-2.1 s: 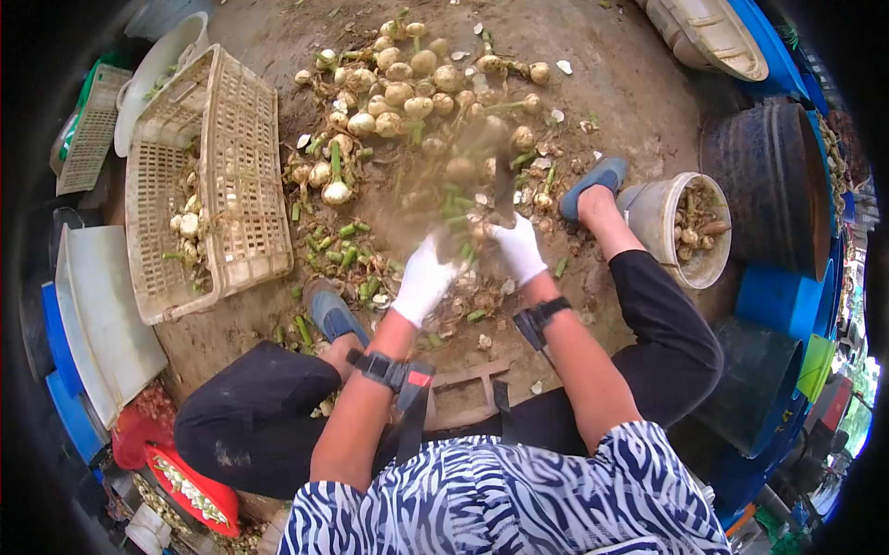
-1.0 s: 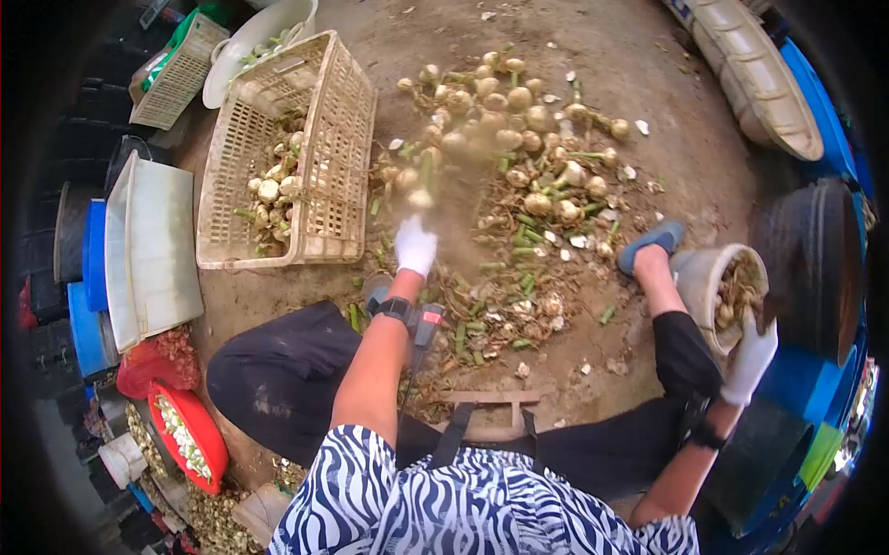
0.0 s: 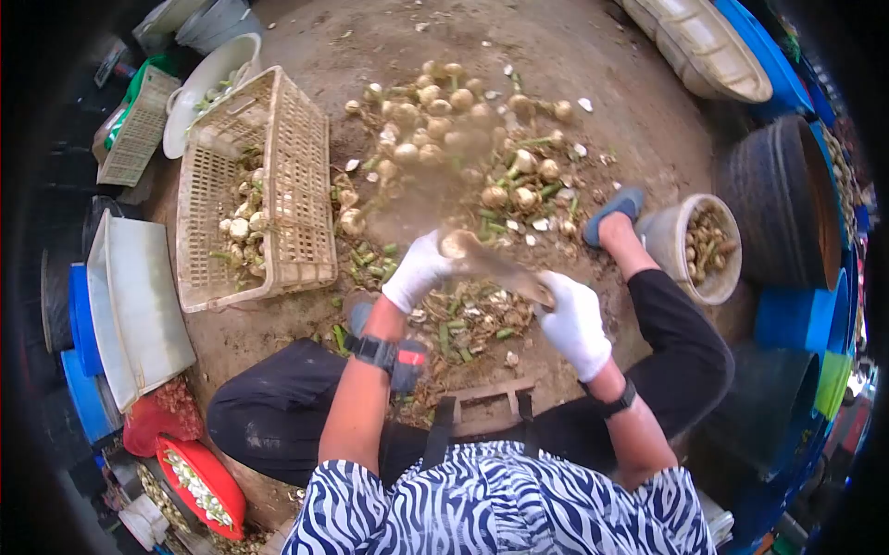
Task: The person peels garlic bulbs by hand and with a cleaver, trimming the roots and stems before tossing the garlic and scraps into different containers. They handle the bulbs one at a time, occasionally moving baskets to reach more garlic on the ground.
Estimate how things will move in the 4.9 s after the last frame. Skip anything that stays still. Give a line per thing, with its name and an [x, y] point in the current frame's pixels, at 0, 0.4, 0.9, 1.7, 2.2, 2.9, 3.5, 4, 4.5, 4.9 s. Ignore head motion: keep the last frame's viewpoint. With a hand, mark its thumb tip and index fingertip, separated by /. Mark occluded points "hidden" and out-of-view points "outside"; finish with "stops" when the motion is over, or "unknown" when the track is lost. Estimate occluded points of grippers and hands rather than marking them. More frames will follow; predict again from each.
metal cleaver: [500, 269] [493, 339] [531, 276] [527, 238] [521, 264] [495, 249] [573, 198] [508, 165] [474, 61] [414, 70]
garlic bulb with stem: [454, 246] [506, 299] [456, 351] [205, 241] hidden hidden hidden hidden hidden hidden
left hand: [472, 269]/[464, 239] [515, 320]/[509, 273] [478, 378]/[457, 323] [226, 242]/[262, 208] [492, 258]/[498, 231] [414, 375]/[411, 359] [432, 206]/[424, 186] [413, 208]/[406, 202] [407, 109]/[390, 99] [401, 102]/[380, 99]
right hand: [542, 300]/[539, 278] [550, 349]/[546, 335] [572, 312]/[563, 291] [526, 295]/[523, 294] [517, 276]/[534, 276] [487, 275]/[492, 271] [580, 202]/[579, 208] [497, 192]/[500, 195] [470, 89]/[475, 86] [430, 58]/[435, 59]

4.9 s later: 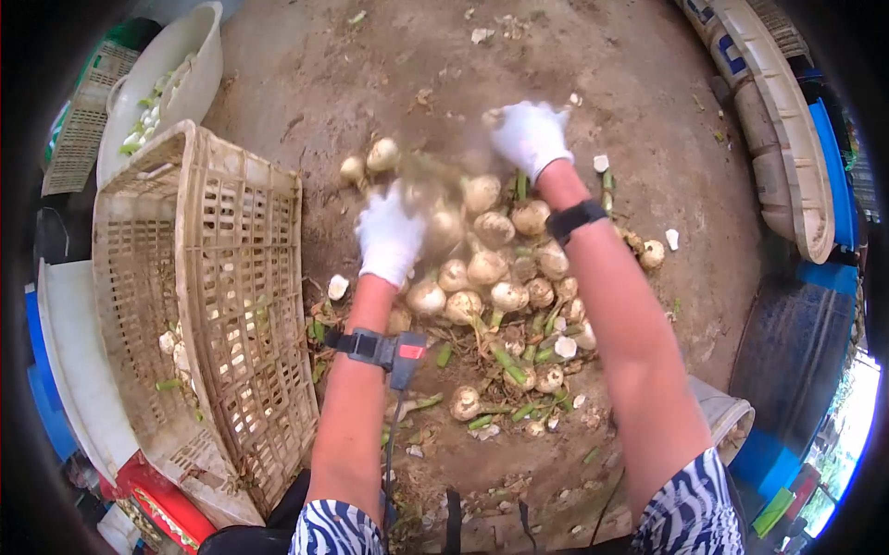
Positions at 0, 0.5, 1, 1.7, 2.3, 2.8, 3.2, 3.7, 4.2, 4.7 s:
metal cleaver: [465, 139] [527, 245] [616, 506] outside outside outside outside outside outside outside
heap of untrimmed garlic bulbs: [479, 257] [510, 348] [508, 376] stops
garlic bulb with stem: hidden hidden [549, 547] outside outside [174, 511] hidden hidden hidden hidden
left hand: [432, 204]/[395, 179] [469, 336]/[446, 293] outside/[559, 512] outside outside [420, 491]/[416, 480] [477, 443]/[474, 425] outside outside outside
right hand: [503, 128]/[506, 124] [544, 289]/[552, 279] [563, 543]/[563, 522] outside outside outside outside outside outside outside

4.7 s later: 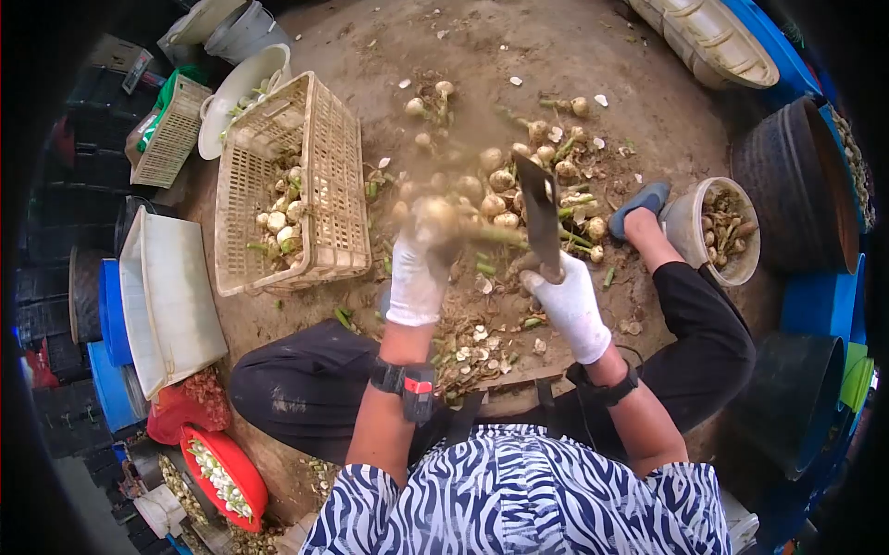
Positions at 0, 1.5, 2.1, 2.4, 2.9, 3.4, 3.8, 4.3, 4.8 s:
metal cleaver: [539, 212] [500, 274] [571, 200] [528, 229] [623, 186] [539, 236] [505, 283] [552, 226] [640, 172]
garlic bulb with stem: hidden [530, 233] [484, 268] [468, 250] hidden hidden hidden hidden hidden
garlic bulb with stem: hidden hidden hidden hidden hidden [529, 217] [517, 247] [486, 258] [270, 185]
left hand: [440, 218]/[450, 198] [541, 244]/[525, 201] [505, 298]/[488, 247] [464, 240]/[470, 219] [494, 212]/[494, 218] [533, 230]/[523, 207] [524, 265]/[515, 225] [488, 248]/[494, 224] [462, 183]/[463, 164]
right hand: [525, 272]/[522, 265] [570, 289]/[562, 267] [591, 243]/[590, 230] [539, 272]/[538, 260] [598, 236]/[595, 228] [578, 262]/[575, 241] [559, 289]/[557, 277] [560, 272]/[557, 252] [608, 231]/[605, 221]

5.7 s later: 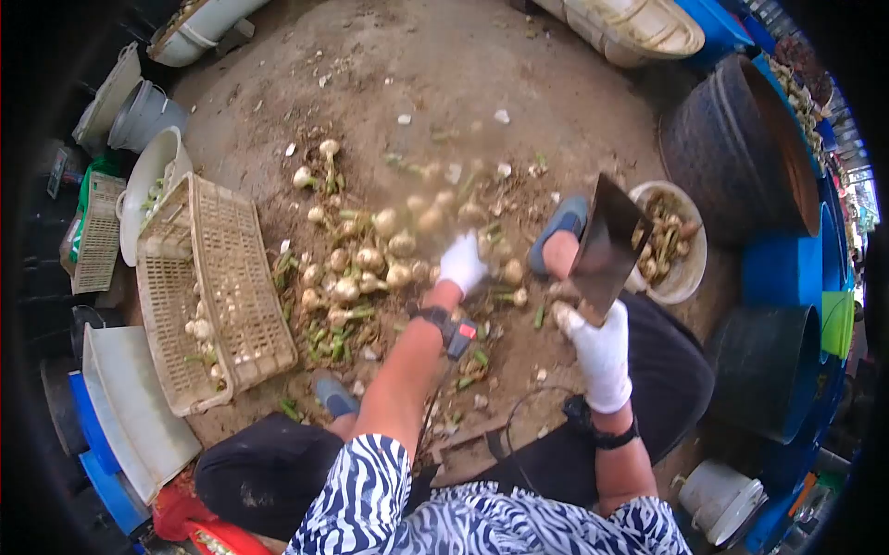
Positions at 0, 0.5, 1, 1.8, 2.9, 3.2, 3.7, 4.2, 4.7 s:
metal cleaver: [608, 247] [444, 331] [409, 400] [420, 326] [435, 245] [455, 245] [485, 246] [398, 430] [445, 329]
garlic bulb with stem: [479, 246] [457, 298] [389, 387] [373, 378] hidden hidden hidden hidden hidden
garlic bulb with stem: hidden hidden hidden hidden hidden hidden [438, 313] [413, 386] [401, 418]
left hand: [484, 263]/[471, 233] [469, 317]/[456, 269] [411, 407]/[389, 370] [357, 373]/[364, 348] [358, 287]/[359, 272] [382, 264]/[367, 254] [459, 337]/[428, 285] [431, 403]/[410, 360] [419, 428]/[393, 390]
right hand: [557, 310]/[554, 295] [505, 345]/[499, 330] [462, 381]/[454, 372] [451, 375]/[445, 357] [430, 289]/[429, 275] [442, 280]/[449, 269] [456, 298]/[455, 279] [476, 425]/[461, 414] [491, 360]/[482, 349]

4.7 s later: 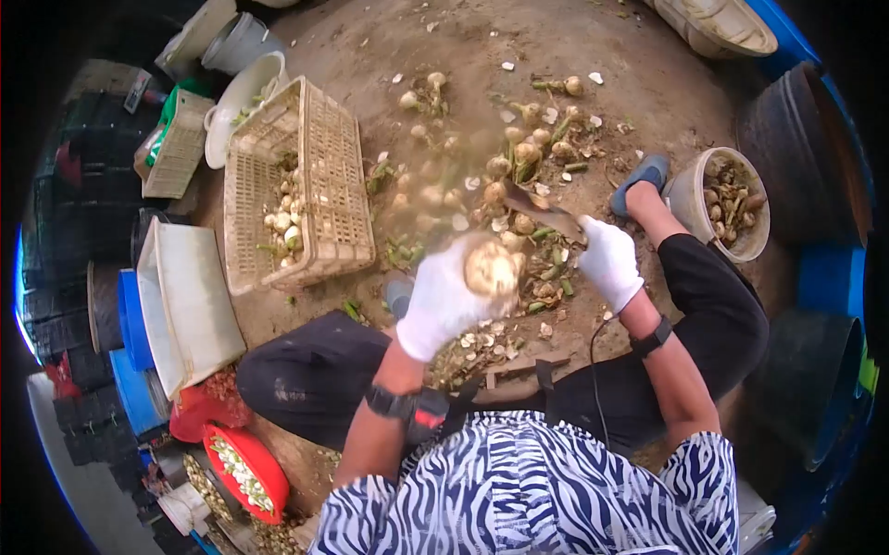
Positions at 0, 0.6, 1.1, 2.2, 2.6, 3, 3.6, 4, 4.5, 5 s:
metal cleaver: [539, 211] [533, 219] [484, 283] [589, 164] [567, 191] [585, 180] [482, 281] [542, 204] [550, 211] [592, 159]
garlic bulb with stem: [490, 268] [495, 256] [486, 249] hidden hidden hidden hidden hidden hidden hidden
garlic bulb with stem: hidden hidden hidden hidden hidden [535, 235] [503, 237] [483, 262] [464, 236] [265, 184]
left hand: [505, 282]/[489, 237] [520, 285]/[499, 234] [502, 268]/[489, 230] [505, 238]/[507, 233] [513, 266]/[507, 254] [545, 258]/[528, 207] [515, 258]/[506, 215] [505, 282]/[485, 231] [460, 229]/[465, 208] [418, 171]/[416, 153]
right hand: [577, 248]/[570, 236] [570, 246]/[568, 238] [544, 278]/[537, 266] [574, 222]/[572, 213] [560, 238]/[561, 225] [554, 226]/[547, 220] [551, 280]/[543, 267] [578, 235]/[571, 224] [550, 245]/[551, 229] [573, 222]/[570, 213]

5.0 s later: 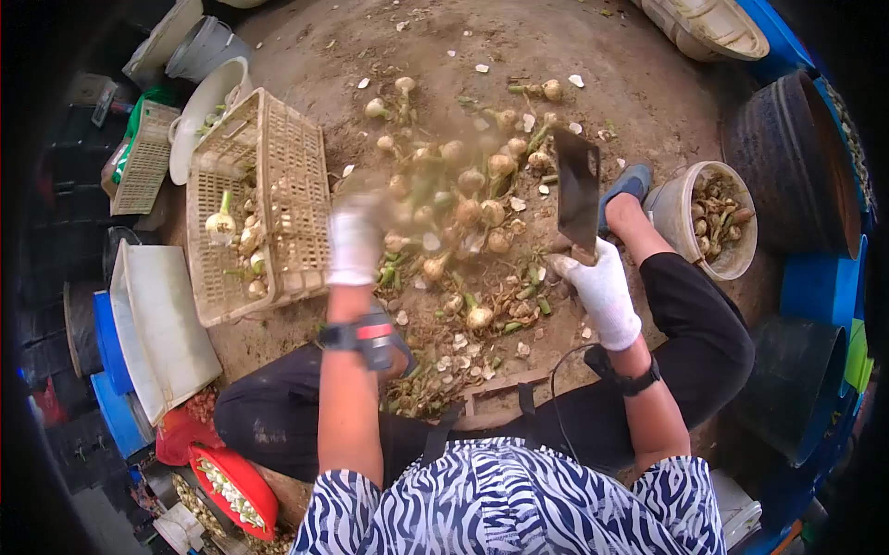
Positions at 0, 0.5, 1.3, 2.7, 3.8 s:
metal cleaver: [576, 191] [563, 208] [539, 223] [518, 244] [479, 295]
garlic bulb with stem: hidden [491, 230] [471, 306] hidden hidden
garlic bulb with stem: hidden hidden hidden [519, 230] [468, 281]
left hand: [382, 202]/[381, 179] [495, 244]/[489, 220] [495, 326]/[477, 275] [509, 261]/[514, 234] [491, 312]/[466, 257]
right hand: [554, 263]/[550, 251] [554, 261]/[551, 251] [570, 256]/[570, 249] [560, 269]/[556, 251] [537, 304]/[523, 289]

